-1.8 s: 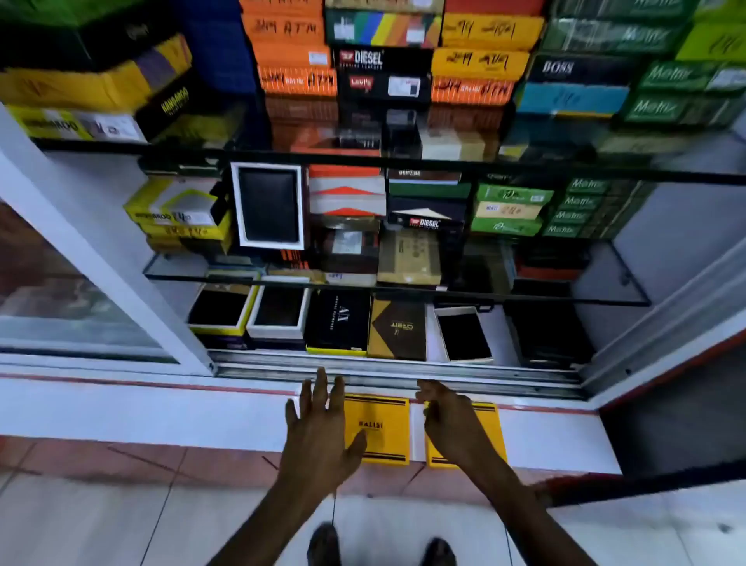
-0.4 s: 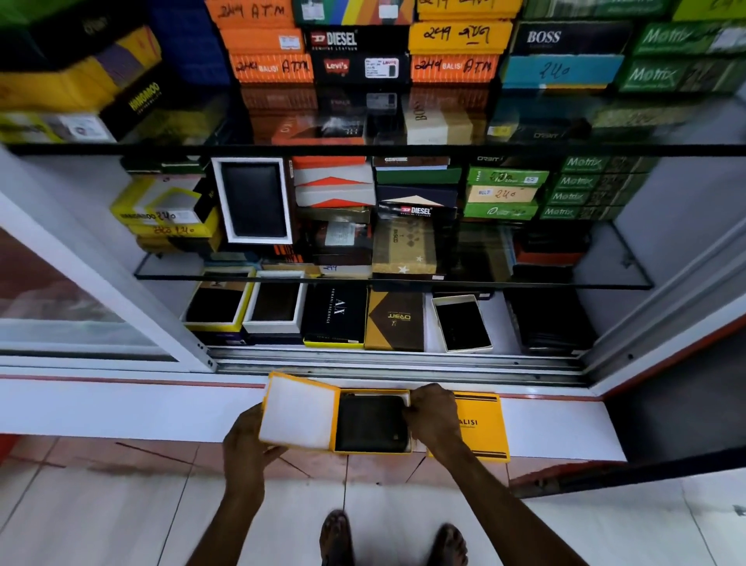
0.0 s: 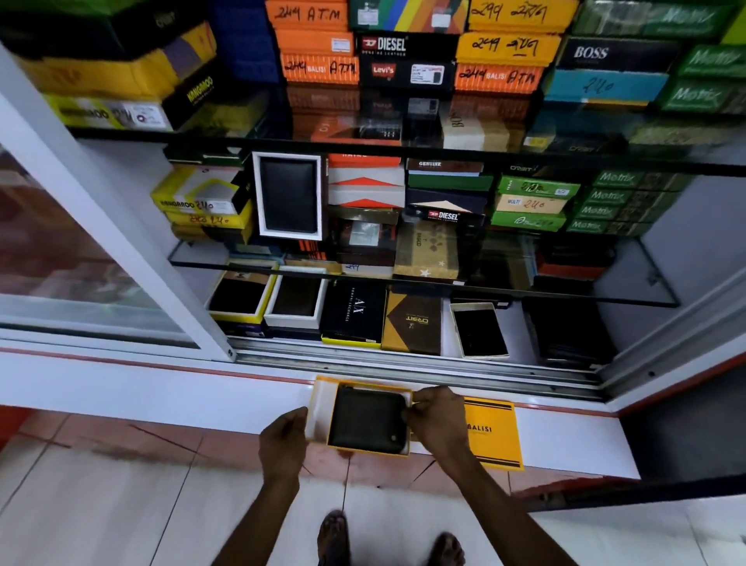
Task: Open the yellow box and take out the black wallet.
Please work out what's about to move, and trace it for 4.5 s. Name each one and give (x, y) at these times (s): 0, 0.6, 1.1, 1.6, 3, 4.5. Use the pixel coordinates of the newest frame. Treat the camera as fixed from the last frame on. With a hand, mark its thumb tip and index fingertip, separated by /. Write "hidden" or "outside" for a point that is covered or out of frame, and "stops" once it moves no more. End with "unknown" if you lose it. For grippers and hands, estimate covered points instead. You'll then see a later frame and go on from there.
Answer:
yellow wallet box: (367, 419) (357, 416) stops
black zipper wallet: (367, 420) (362, 416) (353, 415) (353, 415) (353, 415) (354, 375)
yellow wallet box: (483, 433) (483, 433) (504, 431) (509, 427) (490, 430) (481, 438)
left hand: (307, 419)/(314, 413) (364, 400)/(358, 391) (531, 439)/(455, 403) (542, 439)/(459, 398) (444, 414)/(456, 420) (319, 361)/(327, 375)
right hand: (404, 413)/(409, 418) (461, 404)/(452, 391) (558, 405)/(528, 416) (558, 409)/(528, 413) (517, 429)/(517, 425) (383, 357)/(382, 350)

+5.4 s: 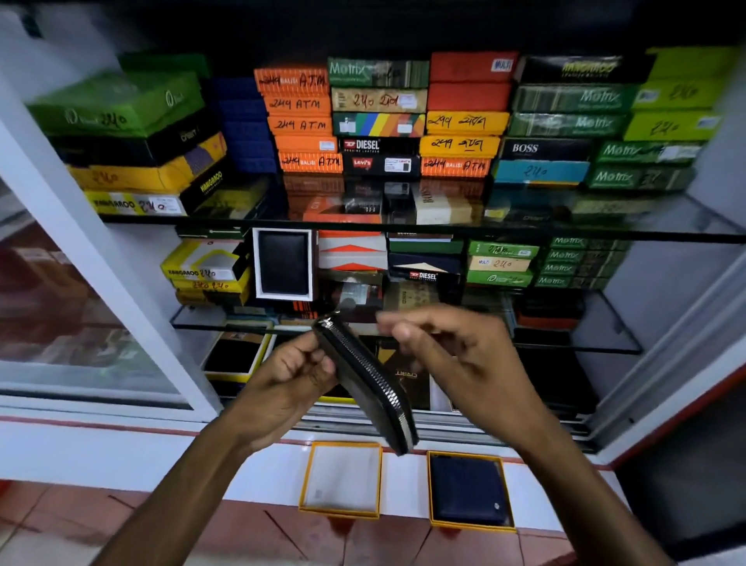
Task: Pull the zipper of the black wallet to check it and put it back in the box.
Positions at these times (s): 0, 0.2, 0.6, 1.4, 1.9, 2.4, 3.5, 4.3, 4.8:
yellow wallet box: (342, 478) (342, 478) (342, 478) (342, 478) (342, 478) (342, 478) (342, 478) (343, 478) (339, 453)
black zipper wallet: (365, 380) (369, 399) (334, 327) (364, 286) (376, 318) (419, 381) (369, 333) (342, 476) (337, 453)
left hand: (343, 359)/(359, 334) (348, 355)/(369, 339) (314, 305)/(332, 310) (353, 302)/(380, 295) (347, 333)/(364, 324) (385, 365)/(408, 360) (319, 339)/(325, 319) (318, 469)/(313, 464) (309, 449)/(304, 438)
right hand: (398, 327)/(379, 314) (354, 312)/(335, 288) (386, 303)/(383, 296) (376, 346)/(374, 338) (456, 272)/(449, 265) (370, 309)/(369, 303) (434, 342)/(435, 338) (365, 479)/(366, 476) (374, 461)/(380, 452)

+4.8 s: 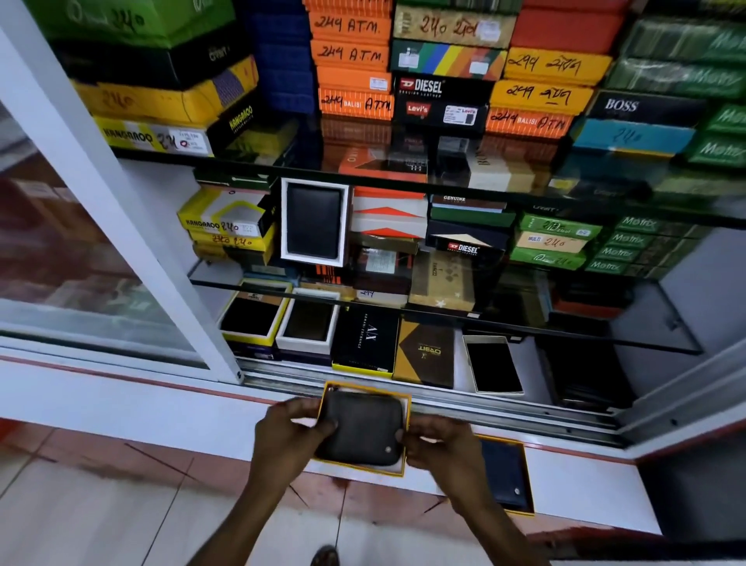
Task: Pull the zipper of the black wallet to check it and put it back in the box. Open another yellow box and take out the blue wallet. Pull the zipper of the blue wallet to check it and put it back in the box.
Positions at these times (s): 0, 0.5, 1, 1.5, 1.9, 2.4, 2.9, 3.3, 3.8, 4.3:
yellow wallet box: (362, 428) (410, 253) (412, 236) stops
black zipper wallet: (361, 428) (410, 255) (411, 239) stops
blue zipper wallet: (495, 473) (495, 473) (495, 473) (495, 473) (492, 471) (489, 468) (460, 426) (421, 423) (454, 394) (485, 362)
left hand: (333, 423)/(328, 411) (375, 258)/(363, 233) (393, 248)/(384, 227) (429, 325)/(428, 297) (465, 478)/(454, 467) (460, 470)/(450, 485) (475, 392)/(477, 414) (450, 378)/(472, 414) (427, 346)/(442, 363) (458, 371)/(457, 374)
right hand: (400, 440)/(405, 431) (451, 269)/(461, 250) (450, 251)/(455, 233) (516, 323)/(517, 295) (527, 471)/(517, 473) (498, 463)/(518, 464) (561, 392)/(545, 385) (490, 393)/(479, 391) (498, 433)/(508, 431) (546, 369)/(553, 374)

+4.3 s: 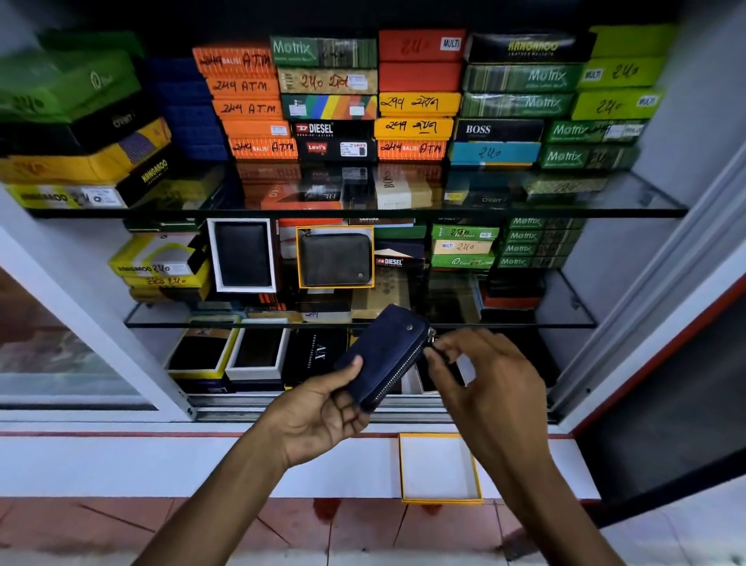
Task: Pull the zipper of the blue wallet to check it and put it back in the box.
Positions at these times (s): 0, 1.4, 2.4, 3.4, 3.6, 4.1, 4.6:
yellow wallet box: (439, 468) (439, 468) (439, 468) (439, 468) (442, 463) (447, 348) (443, 255)
blue zipper wallet: (382, 356) (391, 384) (427, 357) (443, 459) (441, 462) (450, 344) (445, 248)
left hand: (367, 369)/(376, 373) (369, 387)/(390, 374) (367, 380)/(379, 366) (417, 457)/(407, 452) (419, 463)/(412, 467) (404, 355)/(396, 334) (421, 268)/(410, 242)
right hand: (431, 353)/(436, 357) (393, 327)/(391, 322) (479, 382)/(481, 374) (466, 457)/(468, 447) (463, 461)/(467, 462) (484, 351)/(490, 334) (471, 257)/(480, 245)

